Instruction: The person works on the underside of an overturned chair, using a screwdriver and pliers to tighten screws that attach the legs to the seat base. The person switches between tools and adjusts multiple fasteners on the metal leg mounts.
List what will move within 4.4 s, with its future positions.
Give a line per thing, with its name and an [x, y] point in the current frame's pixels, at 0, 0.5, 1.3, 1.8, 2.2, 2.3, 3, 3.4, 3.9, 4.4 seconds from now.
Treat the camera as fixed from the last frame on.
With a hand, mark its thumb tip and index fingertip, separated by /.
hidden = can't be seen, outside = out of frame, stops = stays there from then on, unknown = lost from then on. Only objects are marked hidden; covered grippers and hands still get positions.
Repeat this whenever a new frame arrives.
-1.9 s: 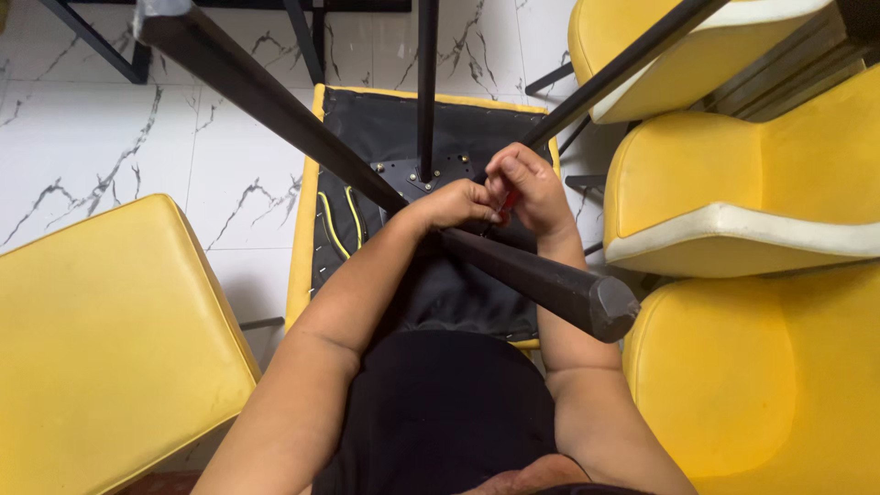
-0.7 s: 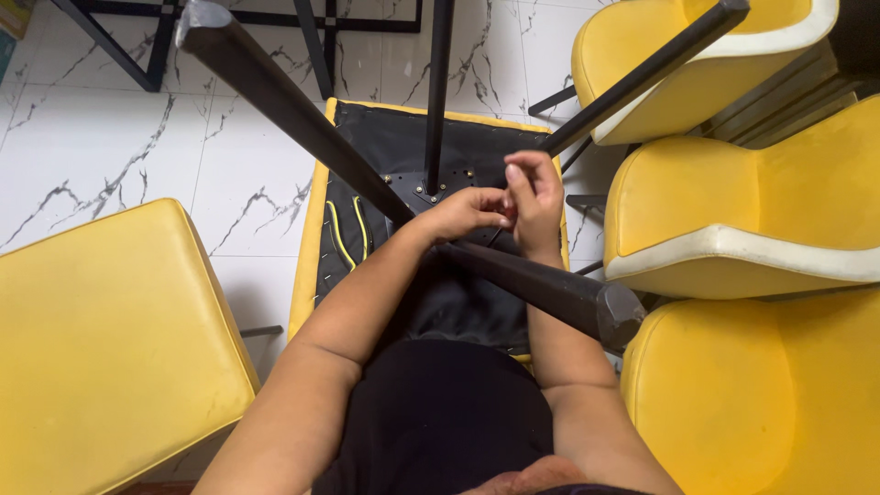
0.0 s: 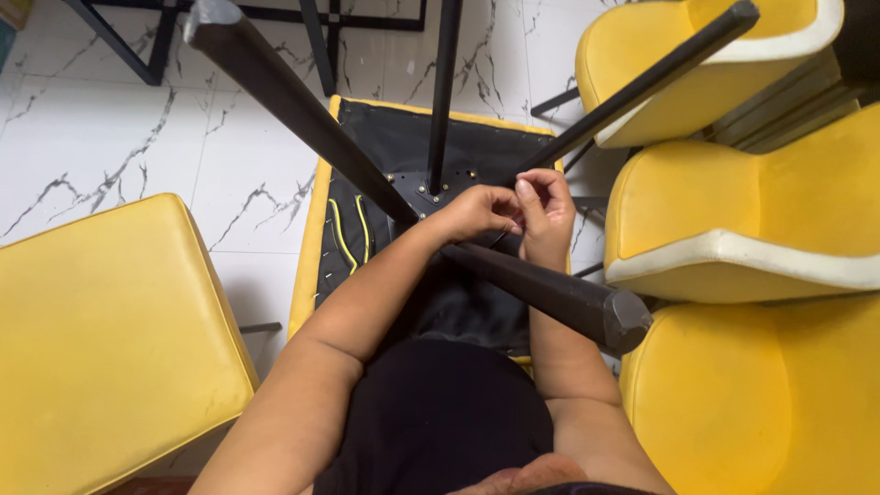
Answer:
red-handled screwdriver: [517, 220] [504, 232] [508, 222] [505, 223] [516, 214] [515, 220] stops
right hand: [523, 187]/[526, 182] [505, 202]/[508, 195] [516, 172]/[508, 174] [514, 181]/[506, 189] [521, 184]/[524, 175] [522, 175]/[523, 171] [516, 171]/[512, 166] [509, 178]/[505, 175] [525, 176]/[521, 171] [522, 172]/[518, 172]

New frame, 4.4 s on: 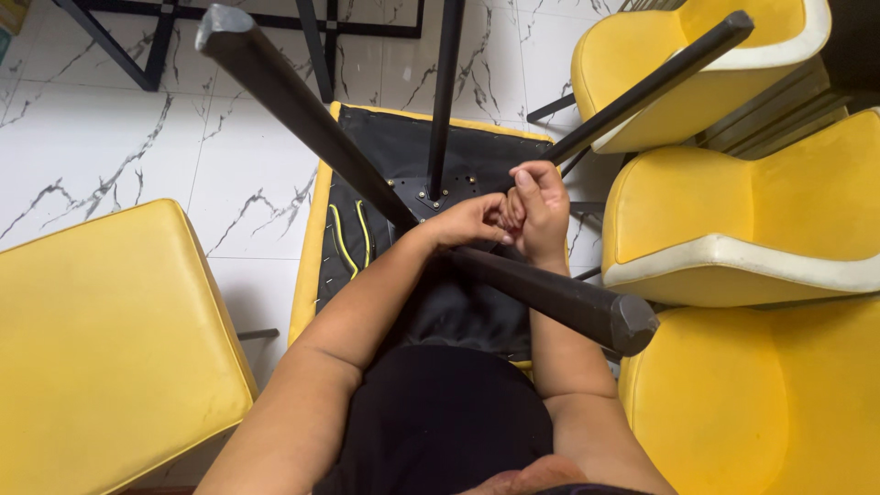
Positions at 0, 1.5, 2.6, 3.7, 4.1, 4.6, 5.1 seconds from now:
red-handled screwdriver: [510, 228] [514, 226] [516, 226] [504, 200] [405, 219] [407, 230] [405, 242]
left hand: [508, 240]/[511, 222] [516, 240]/[520, 227] [515, 240]/[514, 225] [497, 219]/[512, 210] [404, 234]/[415, 240] [410, 249]/[421, 250] [410, 254]/[422, 247]
right hand: [522, 175]/[518, 176] [527, 181]/[528, 180] [531, 178]/[533, 179] [556, 145]/[560, 144] [473, 189]/[459, 179] [422, 316]/[415, 275] [401, 224]/[404, 213]

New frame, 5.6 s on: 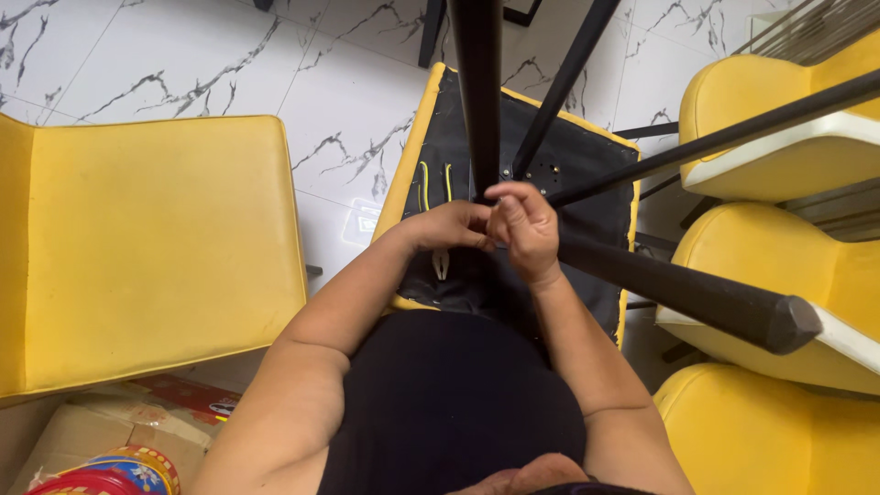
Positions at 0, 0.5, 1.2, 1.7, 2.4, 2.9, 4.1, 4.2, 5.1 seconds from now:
red-handled screwdriver: [491, 235] [495, 224] [503, 221] [502, 213] [501, 209] [500, 210] [493, 226] [493, 228] [492, 220]
left hand: [492, 250]/[500, 241] [506, 238]/[496, 221] [498, 232]/[504, 219] [496, 229]/[506, 212] [496, 224]/[503, 214] [491, 221]/[501, 215] [492, 231]/[496, 215] [489, 236]/[497, 218] [492, 227]/[489, 208]
right hand: [509, 201]/[492, 196] [506, 185]/[501, 169] [514, 170]/[517, 152] [515, 169]/[520, 152] [499, 183]/[509, 161] [501, 186]/[503, 172] stops

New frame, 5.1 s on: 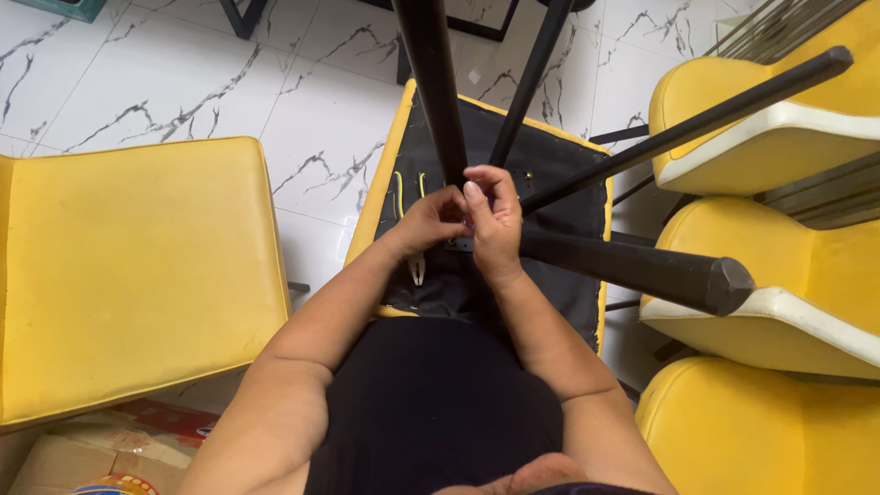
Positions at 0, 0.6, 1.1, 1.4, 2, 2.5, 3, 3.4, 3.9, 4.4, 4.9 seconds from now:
right hand: [470, 189]/[470, 177] [469, 187]/[465, 179] [465, 191]/[465, 180] [474, 186]/[471, 173] [476, 195]/[483, 173] [473, 192]/[477, 175] [477, 184]/[482, 165] [477, 173]/[473, 164] [481, 169]/[477, 164] [474, 172]/[469, 161] [461, 187]/[452, 182]

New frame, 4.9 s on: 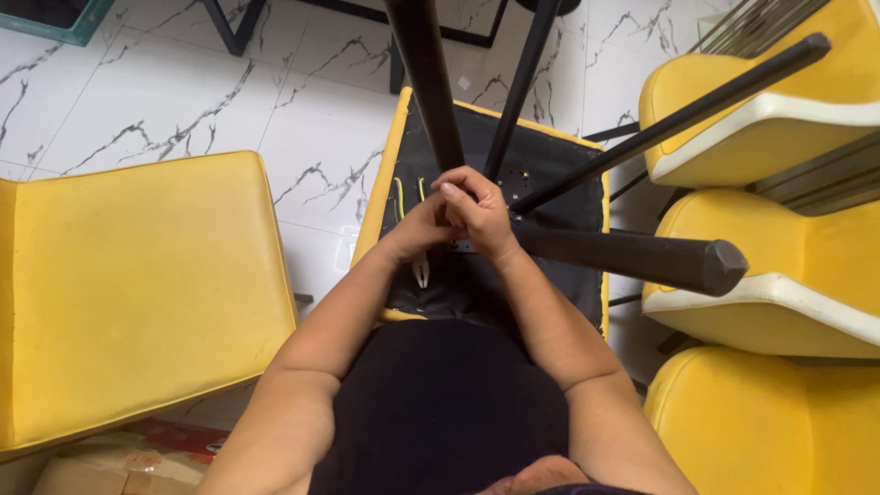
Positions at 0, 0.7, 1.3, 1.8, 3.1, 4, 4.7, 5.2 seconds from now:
red-handled screwdriver: [457, 227] [469, 215] [472, 210] [471, 215] [471, 224] [493, 240] [485, 270] [481, 287]
left hand: [465, 233]/[467, 207] [465, 226]/[477, 218] [467, 227]/[472, 207] [467, 225]/[473, 213] [473, 238]/[474, 217] [450, 250]/[460, 242] [408, 207]/[409, 199] [431, 252]/[406, 209]
right hand: [449, 188]/[441, 184] [463, 184]/[467, 160] [452, 198]/[457, 174] [470, 191]/[477, 166] [474, 175]/[474, 167] [488, 229]/[485, 221] [576, 297]/[576, 279] [444, 308]/[433, 287]

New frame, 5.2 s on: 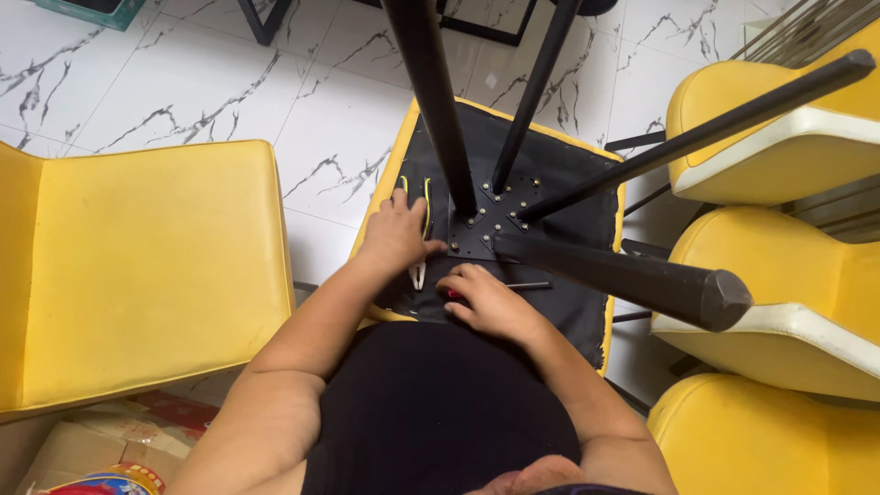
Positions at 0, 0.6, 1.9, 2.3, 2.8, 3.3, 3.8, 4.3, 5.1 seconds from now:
yellow and black pliers: [417, 237] [400, 246] [586, 202] [626, 243] [520, 168] [508, 155] [506, 163] stops
left hand: [440, 251]/[418, 206] [406, 256]/[417, 236] [443, 232]/[450, 221] [453, 234]/[458, 225] [474, 224]/[486, 210] [470, 226]/[486, 208] [497, 209]/[492, 197] stops
right hand: [449, 308]/[440, 286] [532, 304]/[526, 288] [610, 195]/[617, 178] [621, 246]/[630, 226] [543, 176]/[550, 140] [529, 183]/[520, 158] [526, 193]/[517, 160] [527, 189]/[514, 159] [528, 191]/[509, 164]

